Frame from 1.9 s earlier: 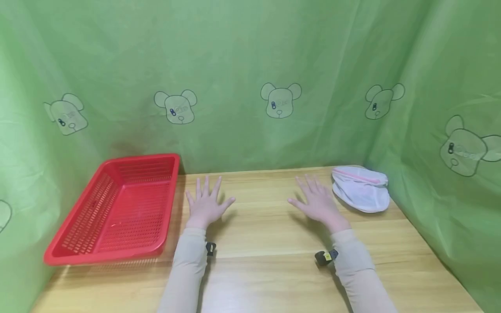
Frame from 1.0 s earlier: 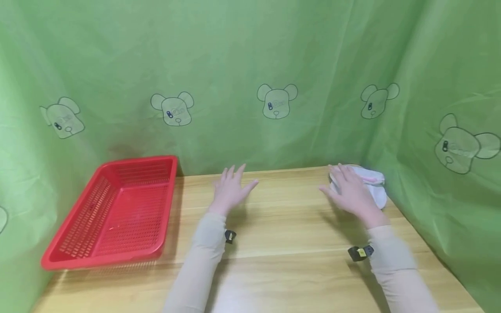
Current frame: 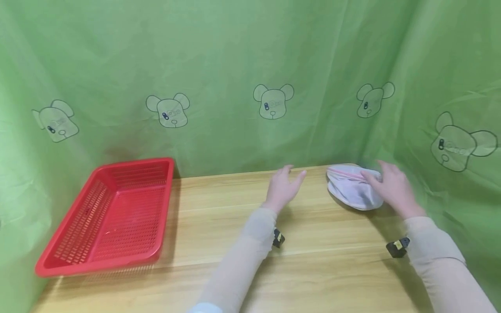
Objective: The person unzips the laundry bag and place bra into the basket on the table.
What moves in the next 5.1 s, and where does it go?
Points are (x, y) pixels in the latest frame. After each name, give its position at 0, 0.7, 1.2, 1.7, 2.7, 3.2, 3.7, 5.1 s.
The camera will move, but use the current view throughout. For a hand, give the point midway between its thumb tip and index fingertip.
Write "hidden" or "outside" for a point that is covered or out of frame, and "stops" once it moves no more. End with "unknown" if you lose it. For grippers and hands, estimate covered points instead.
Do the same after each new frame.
white mesh laundry bag with pink zipper: (355, 186) (355, 187) (354, 187) (345, 190) (330, 193) (322, 196) (314, 198) (281, 204)
left hand: (310, 167) (327, 170) (328, 177) (326, 184) (321, 184) (316, 188) (309, 192) (277, 204)
right hand: (381, 165) (390, 170) (387, 180) (376, 185) (362, 190) (354, 191) (345, 194) (312, 203)

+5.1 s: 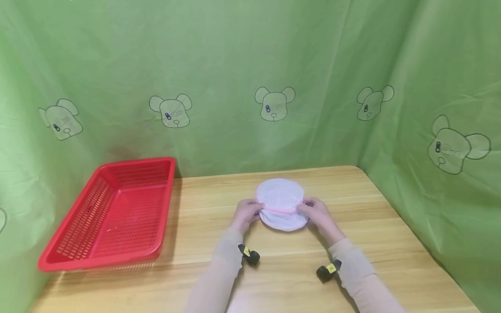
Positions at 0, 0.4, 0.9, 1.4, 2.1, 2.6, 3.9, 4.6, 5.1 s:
white mesh laundry bag with pink zipper: (281, 204) (271, 207) (262, 209) (262, 209) stops
left hand: (276, 204) (266, 206) (257, 208) (255, 206) (247, 199) (252, 203) stops
right hand: (311, 203) (301, 206) (293, 209) stops

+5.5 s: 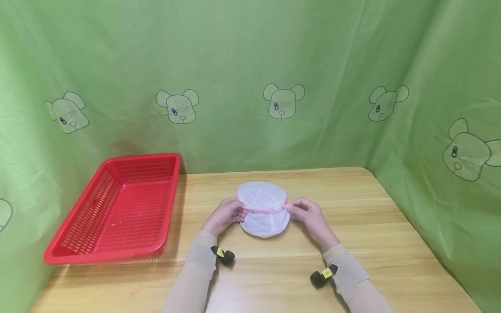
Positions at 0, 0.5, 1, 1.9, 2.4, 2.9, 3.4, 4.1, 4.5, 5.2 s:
left hand: (258, 204) (258, 205) (260, 206) (261, 211) (261, 213) (262, 215) (262, 215) (261, 211) (260, 206) (266, 216)
right hand: (299, 205) (301, 205) (305, 203) (308, 200) (309, 199) (311, 198) (312, 198) (311, 198) stops

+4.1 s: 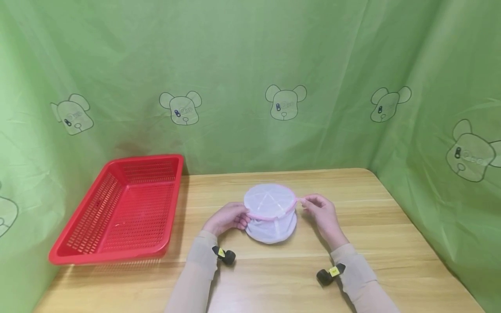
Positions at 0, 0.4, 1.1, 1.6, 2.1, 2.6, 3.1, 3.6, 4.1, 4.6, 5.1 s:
right hand: (313, 199) (312, 200) (310, 202) (306, 205) (300, 208) (297, 209) (296, 210) (297, 209) stops

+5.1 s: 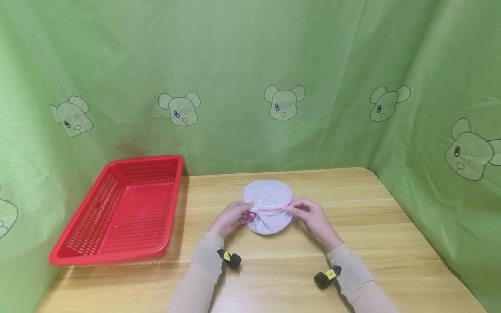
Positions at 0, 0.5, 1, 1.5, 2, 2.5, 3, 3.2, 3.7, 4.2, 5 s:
right hand: (300, 207) (303, 206) (305, 205) (305, 204) (306, 204) (308, 202) (309, 202) (309, 202) (310, 200) stops

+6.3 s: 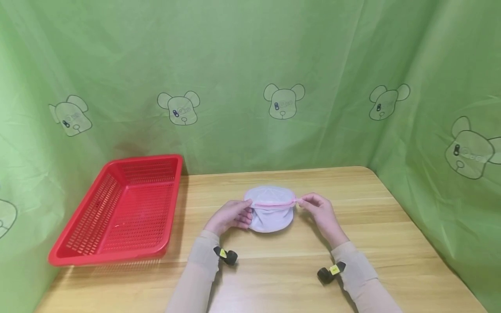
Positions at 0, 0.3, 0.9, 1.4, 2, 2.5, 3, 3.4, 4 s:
white mesh laundry bag with pink zipper: (270, 208) (270, 209) (268, 209) (267, 203) (265, 200) stops
right hand: (310, 200) (309, 200) (302, 203) (296, 206) stops

